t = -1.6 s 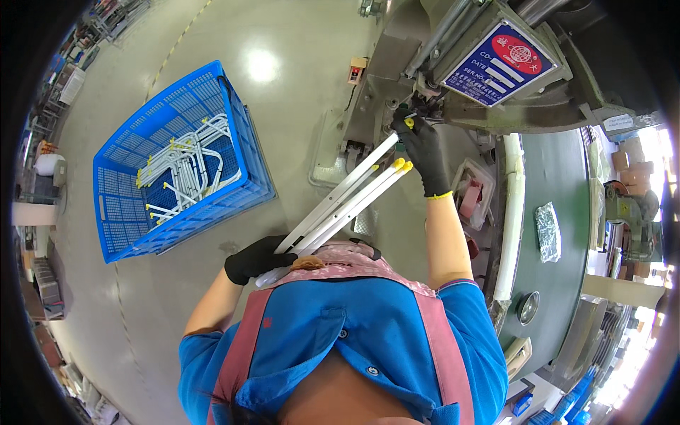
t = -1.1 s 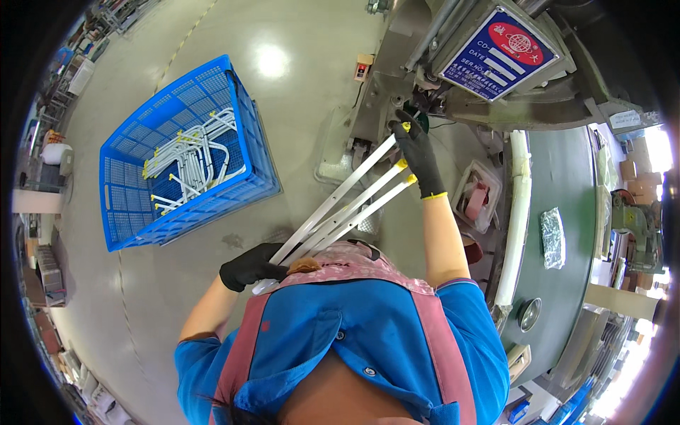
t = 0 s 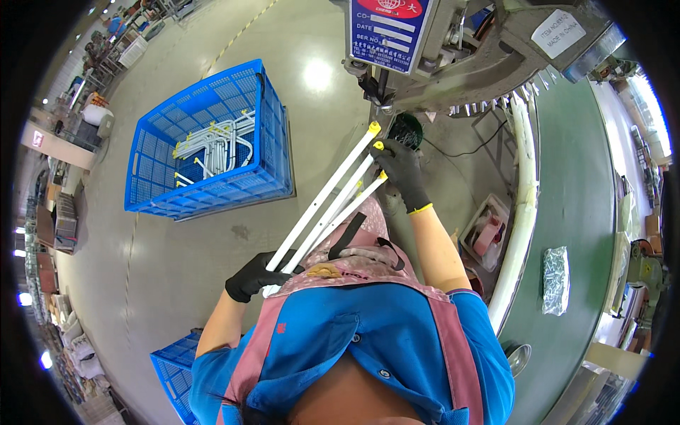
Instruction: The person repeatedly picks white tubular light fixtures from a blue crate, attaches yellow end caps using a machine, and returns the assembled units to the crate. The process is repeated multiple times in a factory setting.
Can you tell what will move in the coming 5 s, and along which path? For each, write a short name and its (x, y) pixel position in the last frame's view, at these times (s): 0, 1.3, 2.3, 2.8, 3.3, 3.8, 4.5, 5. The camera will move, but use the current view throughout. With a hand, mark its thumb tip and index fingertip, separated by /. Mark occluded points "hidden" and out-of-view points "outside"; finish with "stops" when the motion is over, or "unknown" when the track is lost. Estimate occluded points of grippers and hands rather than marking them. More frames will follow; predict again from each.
bundle of white U-shaped tubes with yellow end caps: (324, 218) (322, 205) (323, 209) (326, 209) (307, 210) (300, 214) stops
left hand: (289, 281)/(298, 256) (298, 271)/(299, 244) (297, 273)/(297, 247) (296, 273)/(297, 250) (287, 273)/(287, 250) (283, 277)/(282, 257) (281, 270)/(279, 254) (285, 265)/(283, 253)
right hand: (375, 152)/(376, 146) (373, 121)/(372, 115) (377, 136)/(377, 134) (383, 163)/(385, 158) (386, 127)/(389, 119) (376, 131)/(381, 122) (375, 124)/(376, 117) (381, 160)/(377, 161)

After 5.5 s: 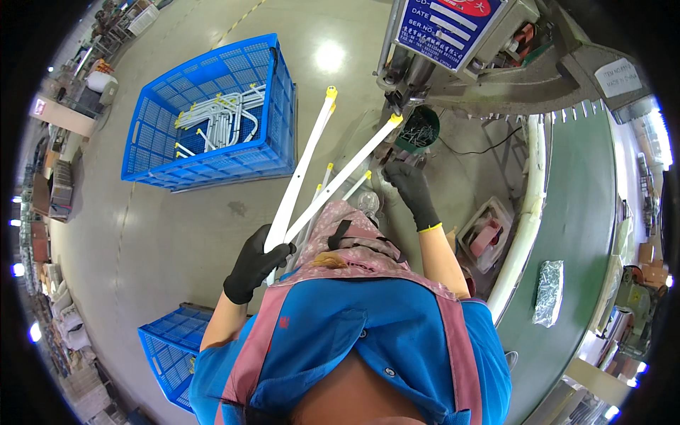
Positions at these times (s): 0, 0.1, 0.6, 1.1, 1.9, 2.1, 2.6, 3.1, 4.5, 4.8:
bundle of white U-shaped tubes with yellow end caps: (303, 199) (303, 196) (243, 170) (239, 153) (207, 193) (244, 177) (270, 165) (308, 200) (319, 197) (318, 198)
left hand: (287, 248)/(286, 234) (285, 247)/(285, 233) (241, 172)/(249, 158) (138, 150)/(162, 112) (191, 251)/(212, 243) (197, 198)/(202, 190) (250, 211)/(266, 198) (262, 254)/(272, 236) (275, 235)/(286, 224) (274, 231)/(280, 226)
right hand: (391, 170)/(386, 172) (388, 173)/(384, 176) (357, 195)/(353, 198) (331, 180)/(294, 178) (241, 137)/(217, 141) (210, 207)/(201, 216) (252, 239)/(241, 239) (383, 140)/(391, 123) (396, 111)/(402, 107) (391, 110)/(397, 109)

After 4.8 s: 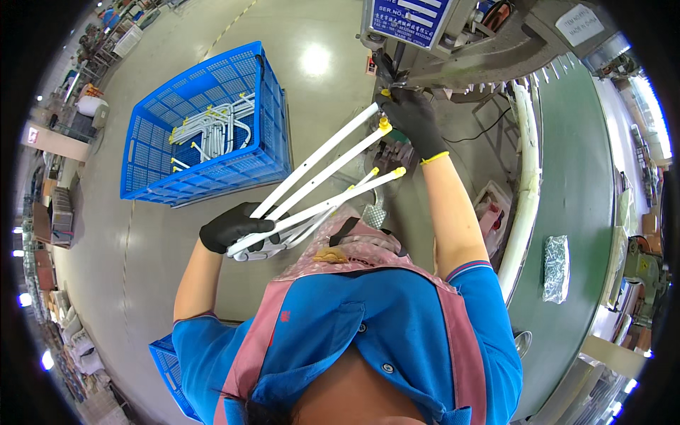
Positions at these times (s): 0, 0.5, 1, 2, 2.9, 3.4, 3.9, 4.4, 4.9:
left hand: (273, 227)/(279, 222) (289, 232)/(297, 225) (294, 240)/(300, 232) (312, 234)/(310, 243) (289, 229)/(296, 239) (294, 244)/(299, 242) (286, 235)/(291, 234) (283, 231)/(291, 239) (289, 225)/(294, 236)
right hand: (376, 100)/(383, 98) (375, 113)/(383, 108) (382, 130)/(387, 125) (377, 99)/(382, 98) (371, 96)/(366, 98) (371, 95)/(368, 100) (371, 100)/(367, 104) (367, 97)/(365, 102) (369, 103)/(367, 111)

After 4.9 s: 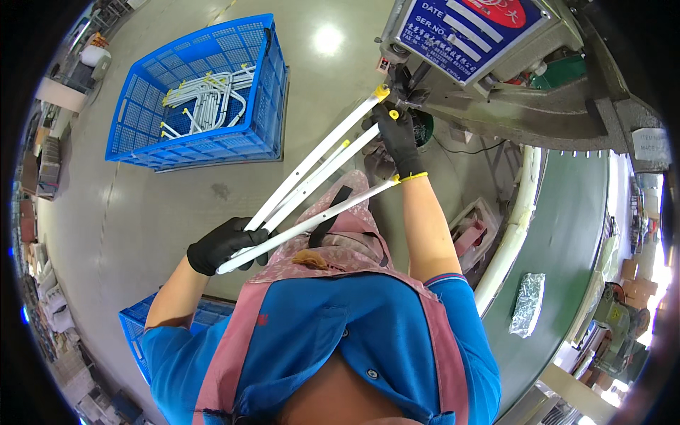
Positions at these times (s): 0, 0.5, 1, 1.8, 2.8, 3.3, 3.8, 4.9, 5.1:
bundle of white U-shaped tubes with yellow end caps: (301, 193) (300, 193) (303, 200) (274, 199) (288, 191) (289, 191) (206, 218) (256, 410) (269, 409)
left hand: (266, 232)/(270, 242) (267, 233)/(274, 238) (271, 252)/(282, 241) (242, 252)/(254, 228) (261, 248)/(272, 227) (262, 249)/(273, 229) (205, 227)/(208, 204) outside outside
right hand: (374, 107)/(370, 115) (373, 111)/(371, 114) (393, 175)/(390, 171) (392, 112)/(390, 108) (381, 122)/(385, 116) (391, 176)/(390, 178) (346, 200)/(343, 198) (221, 347)/(219, 344) (229, 355)/(232, 356)

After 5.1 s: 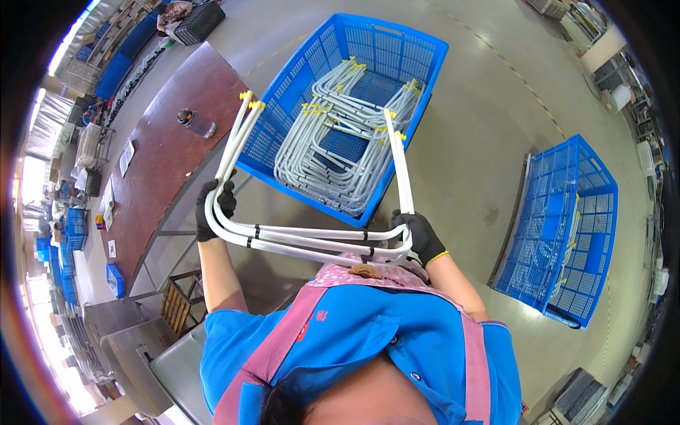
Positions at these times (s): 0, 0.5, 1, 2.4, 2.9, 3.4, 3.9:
bundle of white U-shaped tubes with yellow end caps: (310, 239) (334, 107) (363, 108) hidden hidden hidden hidden
single white U-shaped tube with yellow end caps: hidden hidden hidden (531, 258) (500, 270) (528, 291) hidden
left hand: (215, 182)/(233, 173) (267, 69)/(270, 60) (415, 209)/(418, 205) (532, 251)/(530, 248) (500, 262)/(496, 257) (528, 279)/(527, 279) (541, 250)/(545, 243)
right hand: (399, 218)/(392, 214) (438, 132)/(435, 135) (454, 313)/(454, 315) (542, 317)/(537, 323) (542, 321)/(536, 328) stops

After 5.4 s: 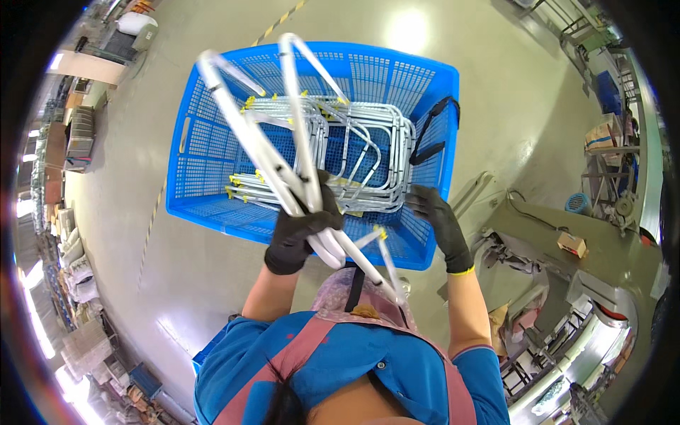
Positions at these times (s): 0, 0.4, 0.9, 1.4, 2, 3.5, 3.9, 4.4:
bundle of white U-shaped tubes with yellow end caps: (292, 181) (455, 382) outside outside outside (497, 423) (504, 408) (496, 403)
left hand: (326, 221)/(326, 175) (452, 369)/(463, 340) (483, 414)/(496, 395) outside/(439, 415) outside (453, 419)/(455, 405) (454, 406)/(455, 390) (446, 400)/(444, 391)
right hand: (433, 198)/(415, 188) (451, 330)/(437, 299) outside outside outside (553, 368)/(561, 355) (551, 350)/(559, 338) (556, 324)/(553, 320)

